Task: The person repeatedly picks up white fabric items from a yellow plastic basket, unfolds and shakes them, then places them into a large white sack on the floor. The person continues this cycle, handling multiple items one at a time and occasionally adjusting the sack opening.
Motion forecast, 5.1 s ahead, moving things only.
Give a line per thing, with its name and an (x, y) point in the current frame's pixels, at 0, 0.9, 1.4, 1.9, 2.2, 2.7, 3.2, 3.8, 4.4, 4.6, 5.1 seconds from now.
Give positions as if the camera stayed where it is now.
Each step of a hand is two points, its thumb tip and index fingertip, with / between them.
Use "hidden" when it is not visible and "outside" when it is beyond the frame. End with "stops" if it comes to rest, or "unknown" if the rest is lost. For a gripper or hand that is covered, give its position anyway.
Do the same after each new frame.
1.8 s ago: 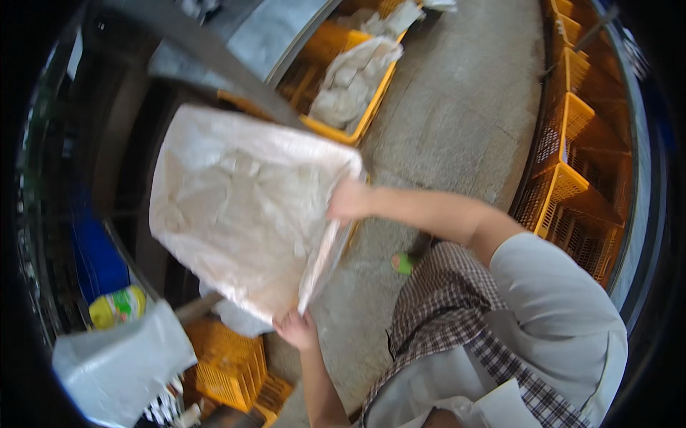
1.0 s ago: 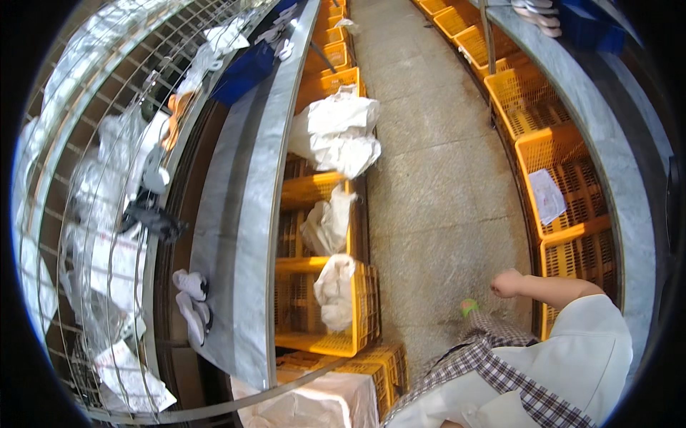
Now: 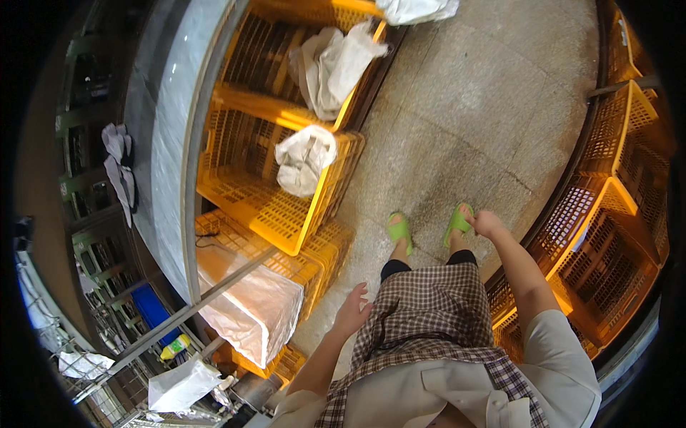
yellow plastic crate: (273, 171) (315, 201) (378, 213) stops
white woven sack: (304, 160) (304, 160) (440, 194) (423, 263) (423, 268) (405, 269) (376, 249) (395, 251) (363, 232) (359, 222) (385, 206)
left hand: (371, 305)/(363, 284) (347, 314)/(344, 301) (413, 210)/(406, 190) (383, 341)/(395, 337) (356, 331)/(362, 321) (352, 262)/(347, 247) (310, 242)/(311, 239) (367, 204)/(363, 179) (242, 168)/(243, 160) (247, 125)/(254, 119) (288, 146)/(288, 146)
right hand: (471, 222)/(477, 224) (395, 228)/(399, 228) (461, 239)/(466, 239) (456, 240)/(474, 238) (488, 255)/(489, 247) (443, 308)/(447, 304) (447, 249)/(451, 244) (481, 314)/(472, 309) (493, 292)/(492, 289) (515, 235)/(514, 231) (500, 222)/(505, 220)

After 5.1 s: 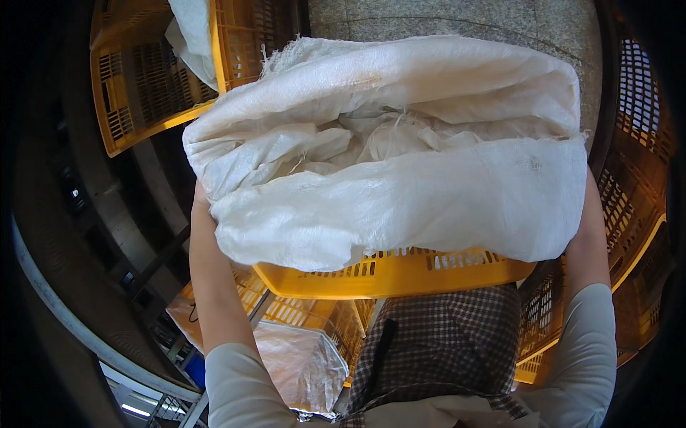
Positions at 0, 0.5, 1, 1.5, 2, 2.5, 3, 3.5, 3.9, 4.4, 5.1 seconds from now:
white woven sack: (386, 155) (377, 183) (375, 192) (381, 186) (382, 184) (384, 179) (396, 170) (395, 170) (413, 172) (415, 168) (414, 165)
left hand: (201, 156)/(211, 154) (286, 287)/(283, 277) (270, 288)/(265, 282) (284, 282)/(280, 275) (282, 281)/(279, 270) (287, 273)/(287, 271) (263, 261)/(272, 253) (280, 258)/(291, 251) (394, 292)/(395, 273) (391, 285)/(395, 262) (300, 196)/(295, 174)
right hand: (552, 102)/(556, 97) (537, 230)/(542, 209) (521, 256)/(536, 244) (527, 258)/(524, 256) (533, 248)/(532, 240) (533, 251)/(533, 242) (526, 264)/(525, 257) (525, 261)/(523, 255) (523, 257)/(521, 252) (511, 233)/(507, 228) (465, 222)/(471, 205)

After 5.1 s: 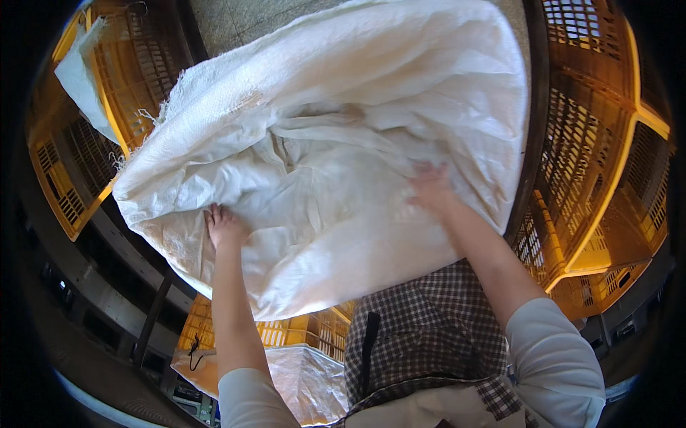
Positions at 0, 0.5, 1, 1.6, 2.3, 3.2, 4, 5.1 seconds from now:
yellow plastic crate: (332, 166) (301, 189) (193, 254) (128, 277) hidden hidden hidden hidden
white woven sack: (332, 160) (185, 279) (177, 272) (118, 288) hidden hidden hidden hidden
yellow plastic crate: (96, 123) (96, 123) (96, 123) (96, 123) (78, 129) (155, 8) outside outside
white woven sack: (84, 80) (84, 80) (84, 80) (84, 80) (75, 92) outside (170, 29) outside
left hand: (246, 222)/(235, 202) (213, 249)/(195, 253) (133, 295)/(134, 300) (215, 254)/(198, 251) (274, 280)/(253, 266) (212, 164)/(206, 127) (179, 83)/(208, 64) outside
right hand: (414, 198)/(416, 178) (491, 116)/(497, 105) (323, 191)/(319, 181) (225, 238)/(238, 217) (121, 104)/(134, 83) outside outside/(268, 7) (34, 127)/(61, 122)

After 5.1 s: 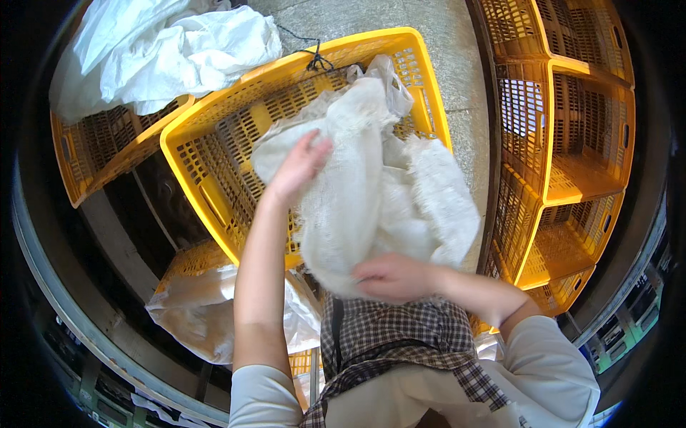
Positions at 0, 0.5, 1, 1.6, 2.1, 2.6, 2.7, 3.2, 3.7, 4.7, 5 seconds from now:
white woven sack: (364, 193) (341, 213) (324, 174) (307, 135) (300, 123) (311, 147) (311, 142) (313, 155) (310, 166) (312, 171) (317, 142)
left hand: (325, 146)/(320, 137) (311, 302)/(308, 268) (234, 290)/(227, 279) (138, 193)/(142, 185) (156, 149)/(160, 146) (185, 182)/(182, 180) (170, 197)/(164, 198) (241, 271)/(239, 263) (248, 283)/(248, 279) (209, 230)/(211, 229) (269, 186)/(267, 169)
right hand: (365, 288)/(352, 281) (405, 160)/(417, 128) (420, 84)/(419, 81) (468, 43)/(459, 43) (418, 25)/(408, 39) (456, 71)/(448, 74) (471, 83)/(468, 85) (444, 203)/(438, 195) (447, 208)/(447, 199) (442, 199)/(444, 194) (412, 172)/(409, 157)

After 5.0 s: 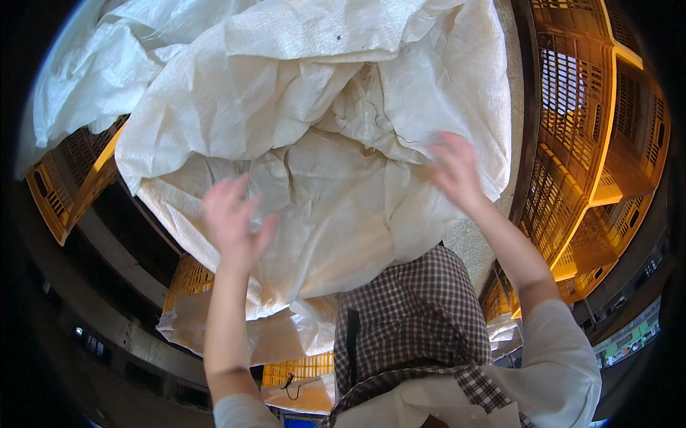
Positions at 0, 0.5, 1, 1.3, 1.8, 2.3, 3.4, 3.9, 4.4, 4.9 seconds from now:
yellow plastic crate: (316, 150) (316, 150) (253, 189) (175, 243) (181, 245) (145, 250) stops
white woven sack: (316, 144) (311, 139) (250, 192) (174, 245) (179, 247) (144, 247) stops
yellow plastic crate: (73, 177) (73, 177) (73, 177) (73, 177) (73, 177) (73, 177) (63, 130) (65, 133) (58, 132) (75, 67)
white woven sack: (96, 70) (96, 70) (96, 70) (96, 70) (96, 70) (96, 70) (96, 52) (104, 55) (88, 65) outside
left hand: (259, 213)/(250, 197) (247, 182)/(237, 153) (170, 268)/(167, 270) (139, 291)/(128, 302) (305, 280)/(274, 265) (306, 276)/(286, 260) (264, 230)/(266, 223) (290, 247)/(290, 239) (280, 253)/(281, 245) (219, 173)/(207, 160)
right hand: (445, 167)/(441, 149) (474, 93)/(495, 70) (422, 145)/(410, 130) (265, 225)/(264, 210) (240, 229)/(246, 213) (284, 110)/(301, 100) (118, 85)/(140, 60) (137, 83)/(154, 66) (100, 110)/(114, 90) (211, 2)/outside

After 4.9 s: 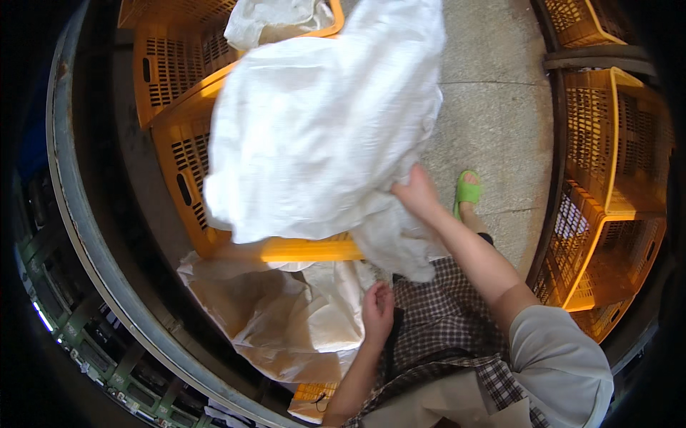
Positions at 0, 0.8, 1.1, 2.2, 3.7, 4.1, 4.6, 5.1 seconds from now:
yellow plastic crate: (273, 177) (377, 139) stops
white woven sack: (327, 134) (457, 114) (449, 101) (427, 147) (384, 128) (388, 115) (367, 151) (378, 158)
left hand: (392, 294)/(383, 284) (432, 179)/(419, 159) (451, 139)/(451, 114) (247, 173)/(242, 171) (213, 132)/(219, 131) (274, 164)/(255, 135) (267, 269)/(267, 255) (243, 234)/(248, 230)
right hand: (393, 184)/(404, 169) (475, 172)/(475, 160) (444, 218)/(439, 206) (553, 128)/(549, 122) (500, 91)/(496, 93) (519, 210)/(519, 199) (485, 225)/(485, 217) (503, 230)/(515, 222)

